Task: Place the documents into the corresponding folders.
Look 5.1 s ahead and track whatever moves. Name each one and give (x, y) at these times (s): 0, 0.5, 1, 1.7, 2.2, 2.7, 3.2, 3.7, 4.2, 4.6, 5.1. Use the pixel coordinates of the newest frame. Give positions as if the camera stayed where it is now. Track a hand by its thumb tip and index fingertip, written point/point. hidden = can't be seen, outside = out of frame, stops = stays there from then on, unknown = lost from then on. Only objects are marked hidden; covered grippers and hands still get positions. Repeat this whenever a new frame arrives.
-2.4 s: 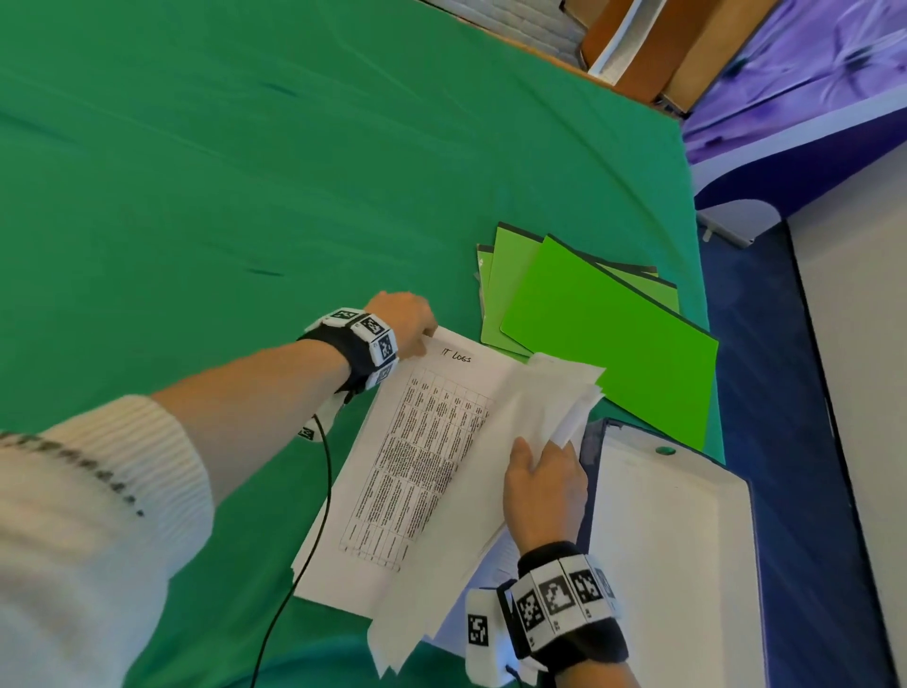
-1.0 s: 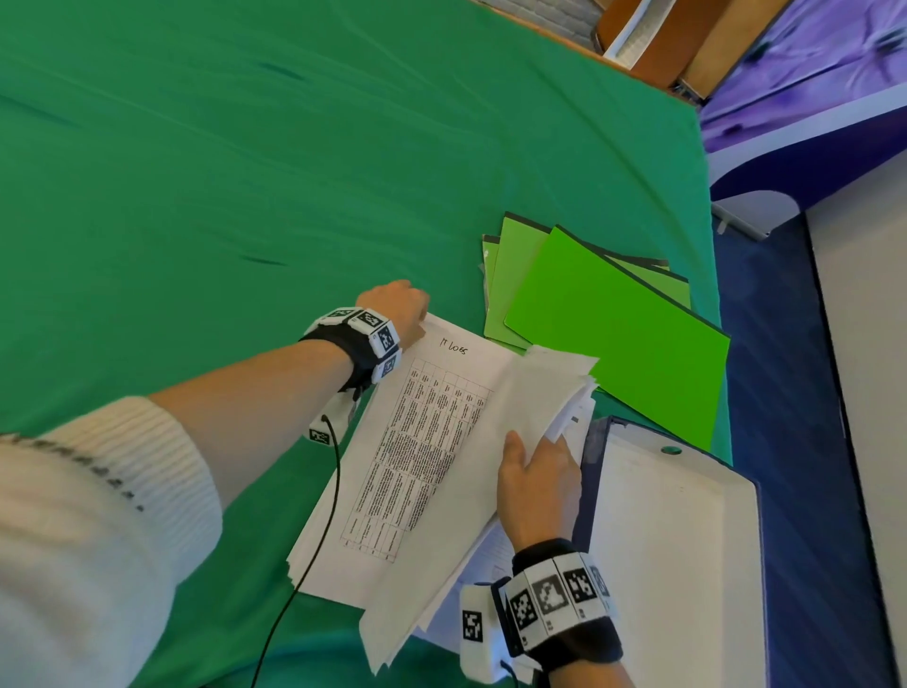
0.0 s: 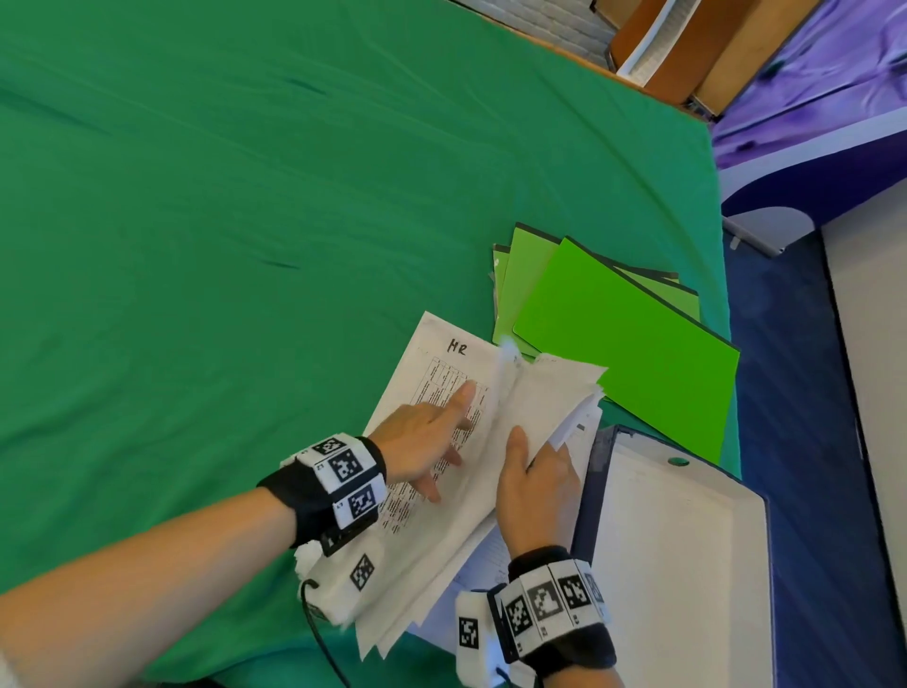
sheet labeled IT Logs: hidden hidden (431, 449) (426, 363) (427, 345) (421, 337) (404, 332) (404, 194) (460, 345) (484, 356) (462, 332)
left hand: (473, 386)/(472, 434) (506, 404)/(483, 402) (409, 386)/(418, 392) (414, 316)/(456, 238) (412, 330)/(451, 268) (405, 324)/(436, 263) (367, 310)/(412, 248) (343, 166)/(366, 66) (457, 368)/(469, 358) (476, 377)/(462, 396) (455, 377)/(441, 395)
right hand: (521, 424)/(519, 441) (533, 416)/(505, 443) (534, 453)/(528, 433) (517, 428)/(589, 378) (512, 395)/(562, 360) (488, 365)/(499, 310) (491, 354)/(483, 327) (568, 396)/(565, 404) (565, 400)/(553, 396) (528, 360)/(557, 359) (519, 405)/(514, 418)

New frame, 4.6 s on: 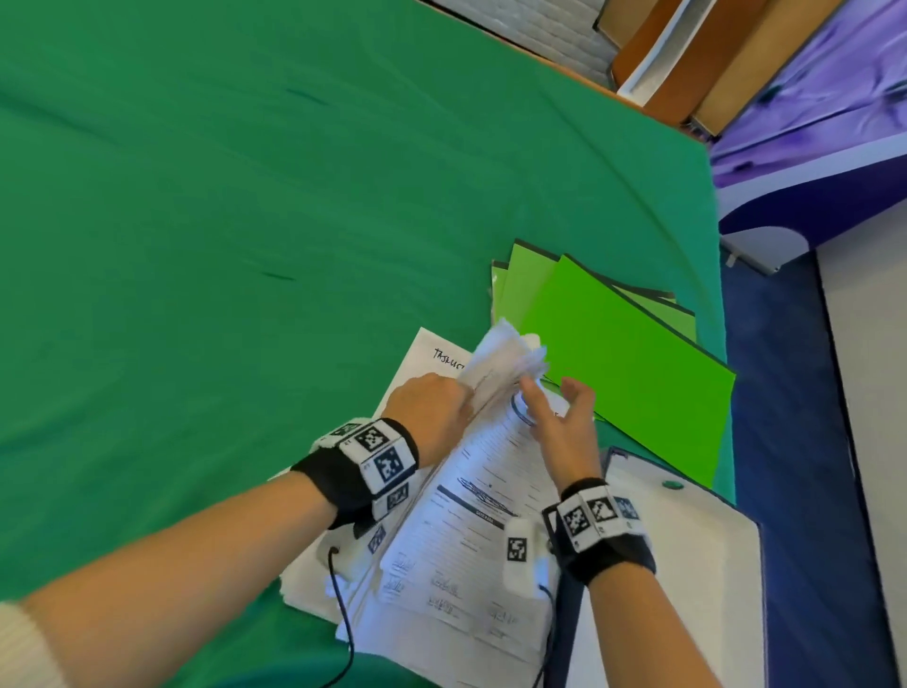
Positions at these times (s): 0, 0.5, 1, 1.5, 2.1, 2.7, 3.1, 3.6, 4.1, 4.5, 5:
stack of printed documents: (453, 518) (456, 506) (461, 514) (473, 512) (504, 547) (493, 562) (466, 545) (452, 524) (456, 510) (446, 512) (437, 517)
sheet labeled IT Logs: (479, 376) (458, 351) (460, 350) (434, 275) (427, 478) (423, 453) (431, 500) (423, 494) (435, 480) hidden hidden
left hand: (470, 397)/(456, 416) (450, 395)/(435, 414) (449, 384)/(443, 355) (415, 263)/(457, 236) (396, 421)/(434, 407) (431, 395)/(473, 382) (464, 434)/(461, 385) (489, 392)/(487, 443) (456, 405)/(422, 394) (433, 414)/(400, 396) (477, 443)/(456, 491)
right hand: (523, 381)/(553, 380) (513, 426)/(508, 439) (546, 442)/(522, 452) (597, 473)/(578, 483) (626, 488)/(604, 511) (631, 501)/(613, 534) (557, 445)/(548, 461) (488, 460)/(522, 423) (497, 465)/(485, 453) (501, 469)/(502, 462) (492, 443)/(479, 451)

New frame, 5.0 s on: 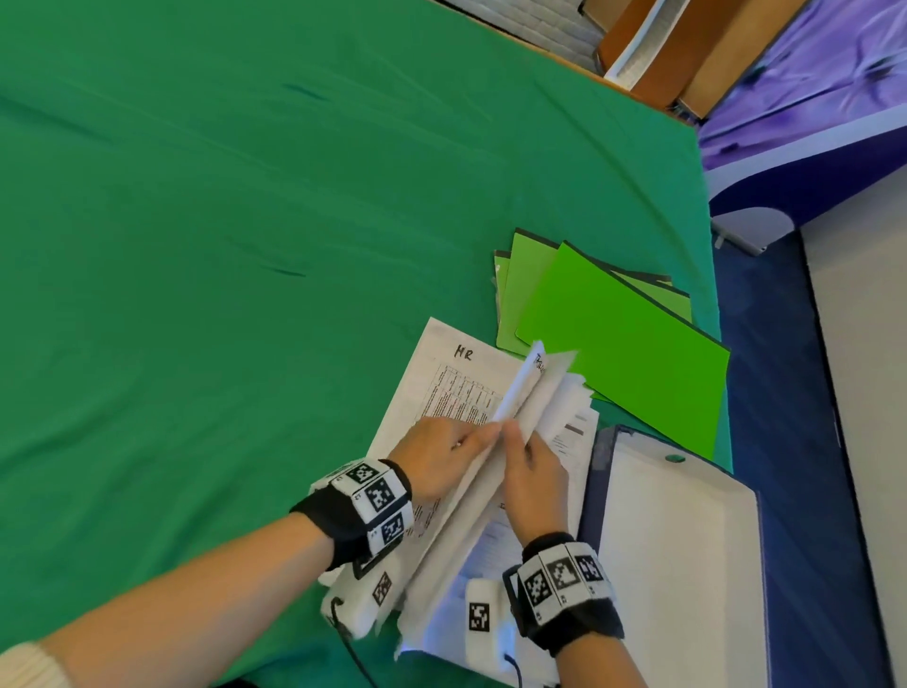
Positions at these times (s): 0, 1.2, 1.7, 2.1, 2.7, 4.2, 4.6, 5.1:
left hand: (495, 425)/(477, 471) (497, 444)/(482, 459) (454, 429)/(463, 440) (500, 434)/(511, 456) (459, 338)/(455, 331) (445, 341)/(440, 334) (484, 344)/(469, 338) (500, 320)/(463, 365)
right hand: (509, 425)/(495, 434) (524, 426)/(511, 467) (535, 462)/(573, 402) (512, 436)/(538, 414) (529, 461)/(513, 434) (528, 453)/(527, 469) stops

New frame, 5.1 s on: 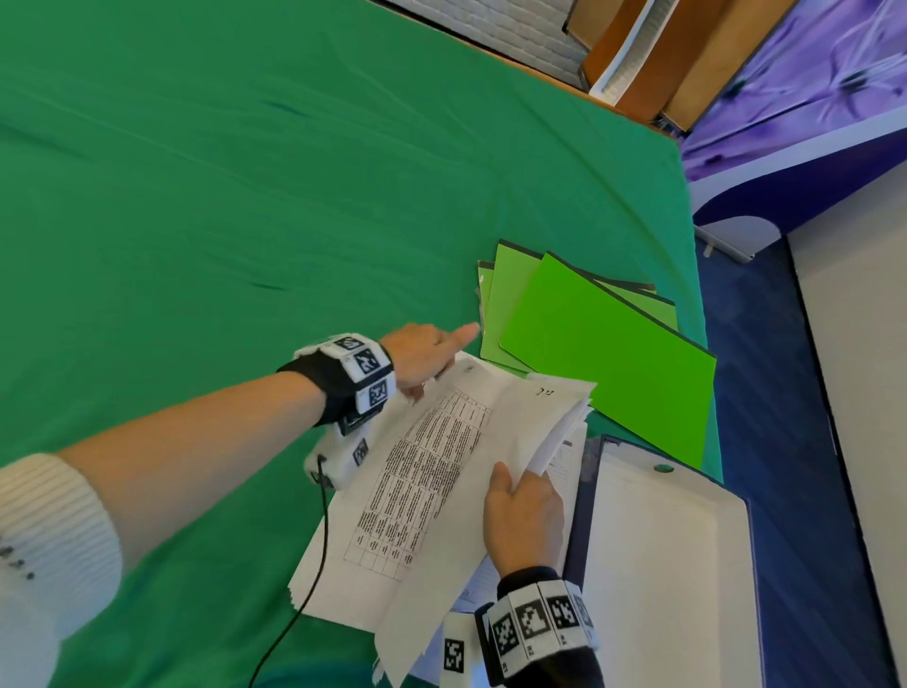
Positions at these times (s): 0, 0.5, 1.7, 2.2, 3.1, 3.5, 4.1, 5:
left hand: (478, 331)/(444, 377) (445, 359)/(450, 355) (448, 396)/(456, 387) (419, 348)/(425, 331) (422, 353)/(421, 337) (441, 355)/(429, 352) (442, 360)/(452, 356) (472, 462)/(502, 442)
right hand: (506, 458)/(507, 475) (503, 453)/(504, 475) (497, 459)/(500, 475) (508, 463)/(505, 482) (503, 466)/(503, 494) (505, 465)/(506, 494) (500, 462)/(504, 486) (475, 444)/(487, 460)

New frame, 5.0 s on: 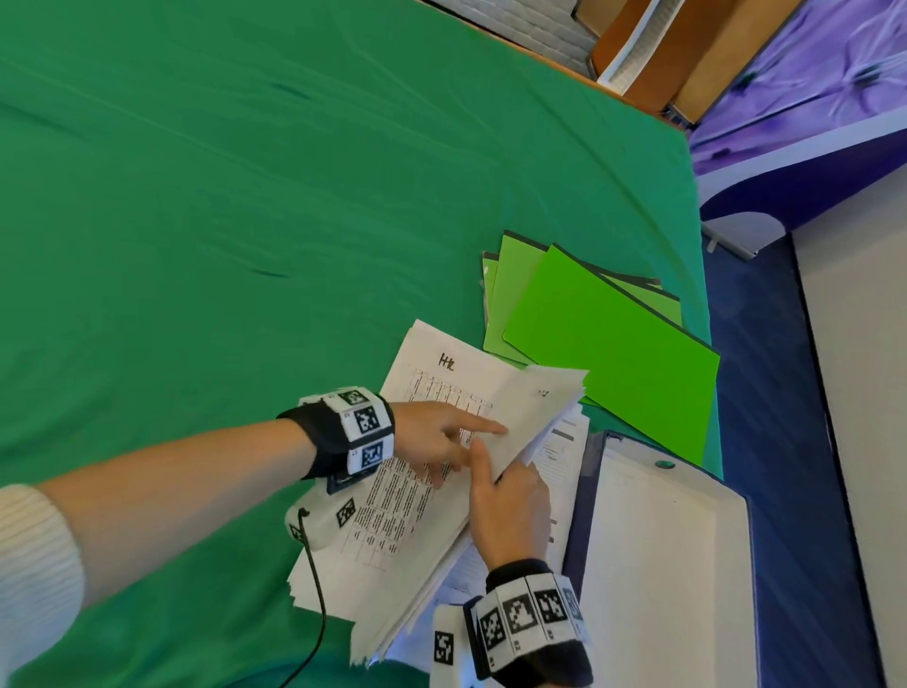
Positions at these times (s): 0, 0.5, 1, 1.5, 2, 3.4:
stack of printed documents: (446, 496) (451, 499) (445, 498) (448, 501) (443, 505) (424, 578)
left hand: (475, 456)/(506, 435) (427, 349)/(419, 339) (464, 439)/(469, 425) (465, 464)/(431, 361) (487, 459)/(462, 431) (457, 392)/(464, 389)
right hand: (479, 437)/(490, 454) (512, 457)/(509, 478) (501, 444)/(493, 469) (487, 432)/(479, 457) (504, 433)/(486, 459) (606, 431)/(534, 422)

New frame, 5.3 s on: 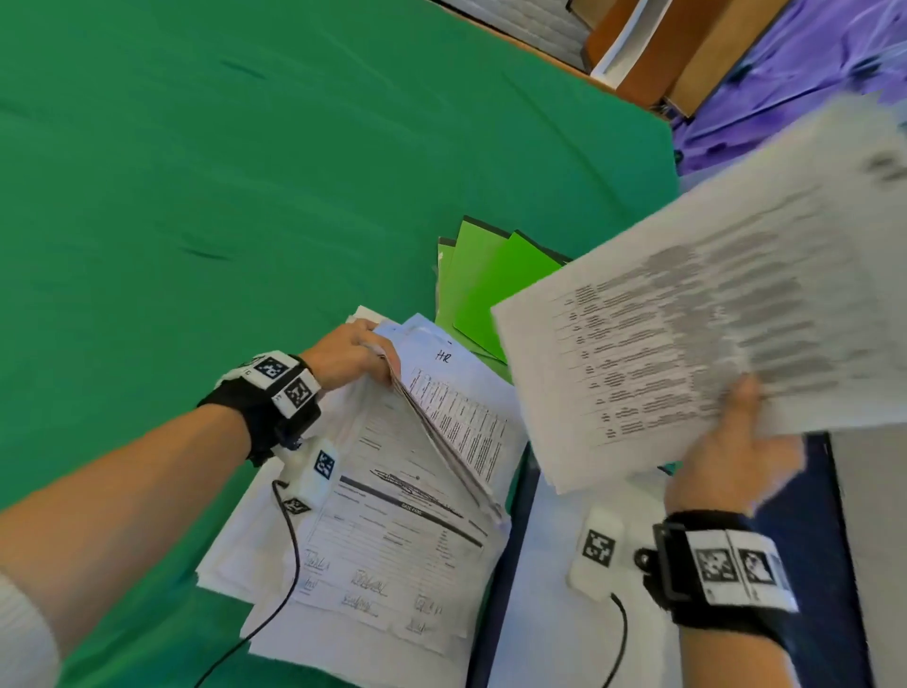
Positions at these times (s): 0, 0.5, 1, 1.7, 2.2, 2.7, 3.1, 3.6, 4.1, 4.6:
stack of printed documents: (390, 504) (372, 500) (370, 496) (409, 495) (377, 495) (385, 503) (403, 494) (358, 497) (350, 482) (392, 493)
bunch of table sheets labeled HR: (701, 319) (478, 436) (462, 547) hidden hidden hidden hidden hidden hidden hidden
sheet labeled HR Admin Form: (238, 468) (238, 468) (238, 468) (238, 468) (238, 468) (238, 468) (298, 475) (273, 497) (290, 499) (462, 532)
left hand: (392, 383)/(403, 376) (377, 372)/(400, 375) (392, 355)/(406, 352) (384, 372)/(396, 321) (367, 338)/(407, 414) (401, 381)/(396, 412) (362, 396)/(338, 387) (387, 411)/(379, 432) (384, 357)/(417, 421) (380, 412)/(375, 420)
right hand: (774, 363)/(768, 363) (487, 479)/(480, 492) (508, 441)/(493, 451) (531, 426)/(535, 421) (366, 404)/(428, 387) (411, 473)/(436, 415) (457, 476)/(521, 413) (388, 428)/(393, 473) (393, 446)/(410, 418) (595, 415)/(595, 450)

